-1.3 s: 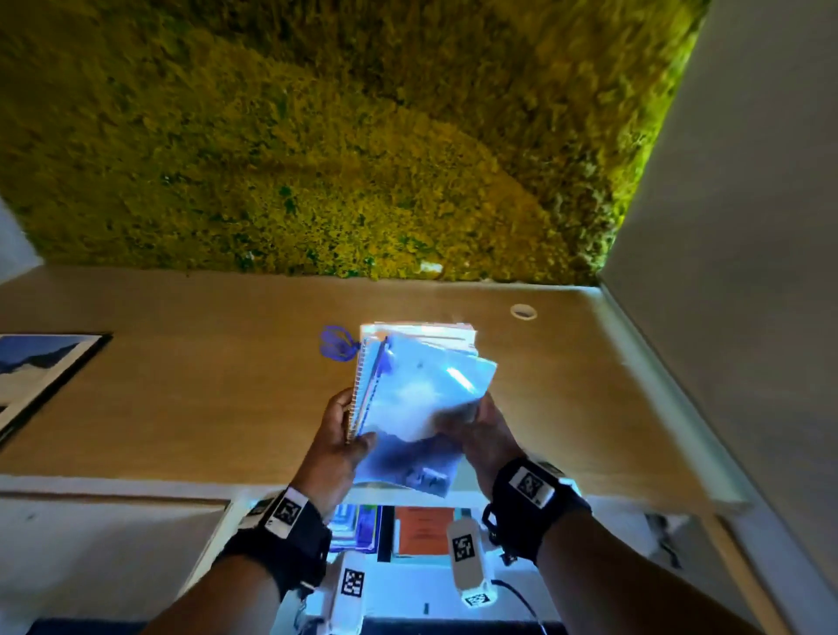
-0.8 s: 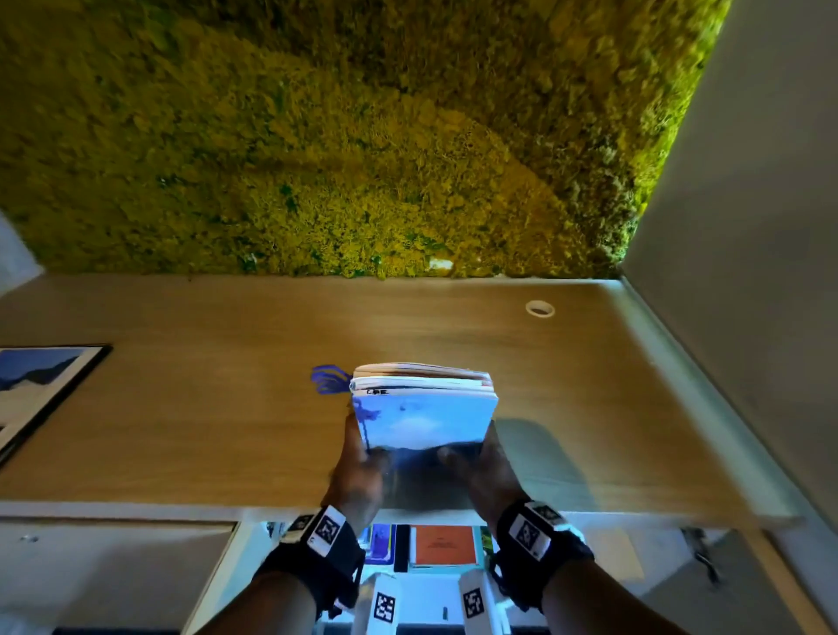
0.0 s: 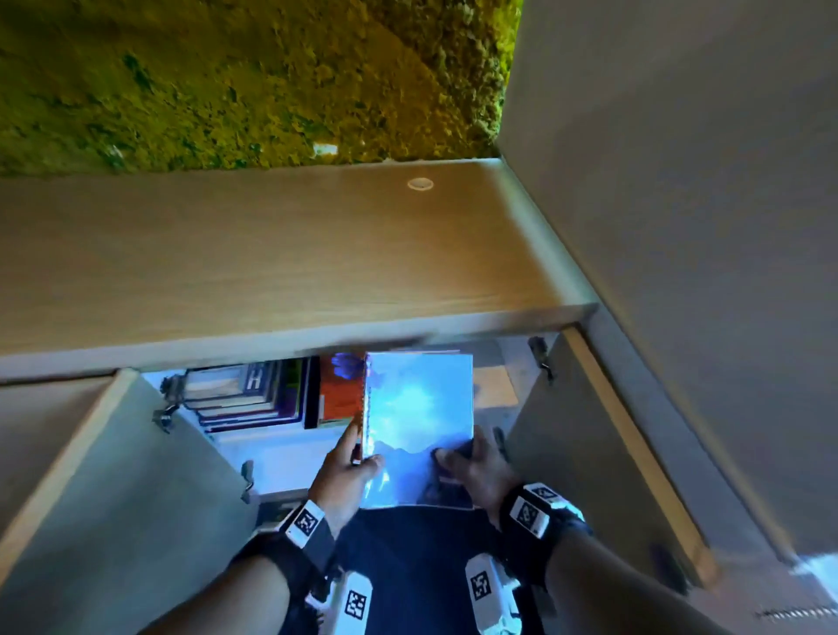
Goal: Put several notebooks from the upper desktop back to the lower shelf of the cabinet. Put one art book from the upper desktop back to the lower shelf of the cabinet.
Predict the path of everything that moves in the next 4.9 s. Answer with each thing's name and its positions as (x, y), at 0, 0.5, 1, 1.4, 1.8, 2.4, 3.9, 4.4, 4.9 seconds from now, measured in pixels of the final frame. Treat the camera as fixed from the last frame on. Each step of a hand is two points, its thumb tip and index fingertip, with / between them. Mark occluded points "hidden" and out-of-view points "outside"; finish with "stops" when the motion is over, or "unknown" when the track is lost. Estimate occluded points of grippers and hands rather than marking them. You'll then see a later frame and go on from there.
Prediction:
stack of small notebooks with blue cover: (418, 428) (426, 383) (452, 350) (458, 329) (462, 322) (468, 316) (464, 311) hidden hidden
left hand: (386, 458)/(381, 413) (407, 388)/(408, 380) (439, 379)/(441, 347) (446, 351)/(447, 329) (453, 348)/(453, 327) (455, 342)/(458, 331) unknown
right hand: (437, 449)/(446, 443) (437, 388)/(438, 392) (462, 352)/(462, 358) (483, 335)/(489, 331) (469, 339)/(475, 336) (460, 336)/(461, 329) (452, 344)/(459, 336) unknown

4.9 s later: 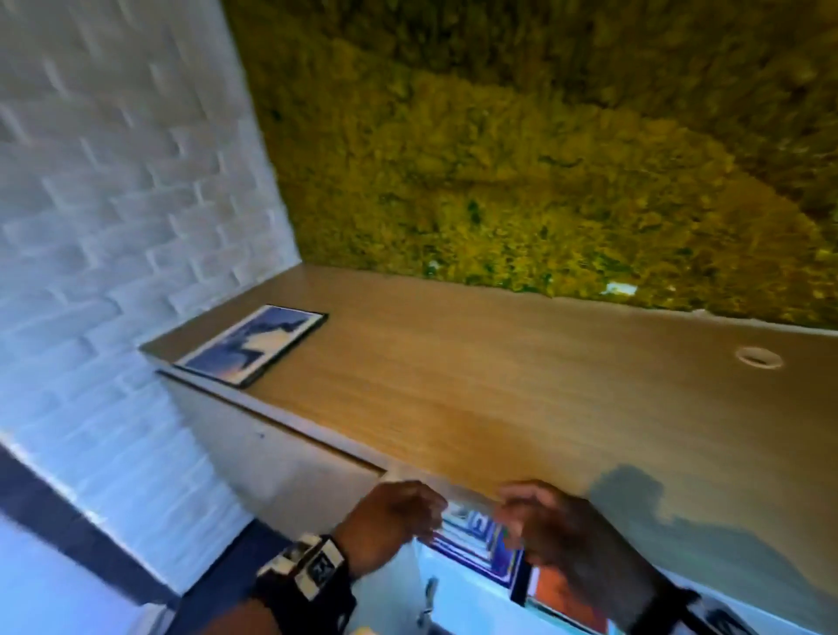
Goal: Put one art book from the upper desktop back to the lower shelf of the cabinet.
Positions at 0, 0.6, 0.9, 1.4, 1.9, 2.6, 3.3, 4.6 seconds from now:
large art book with blue and white cover: (253, 343) (253, 343) (256, 341) (257, 350) (332, 355) (602, 424) outside outside
left hand: (439, 519)/(441, 519) (240, 365)/(241, 364) (236, 348)/(215, 349) (225, 362)/(211, 374) (275, 384)/(284, 356) (538, 460)/(522, 434) outside outside
right hand: (545, 536)/(523, 508) (303, 354)/(303, 346) (269, 354)/(283, 348) (275, 352)/(284, 355) (357, 368)/(383, 367) (686, 502)/(690, 482) outside outside

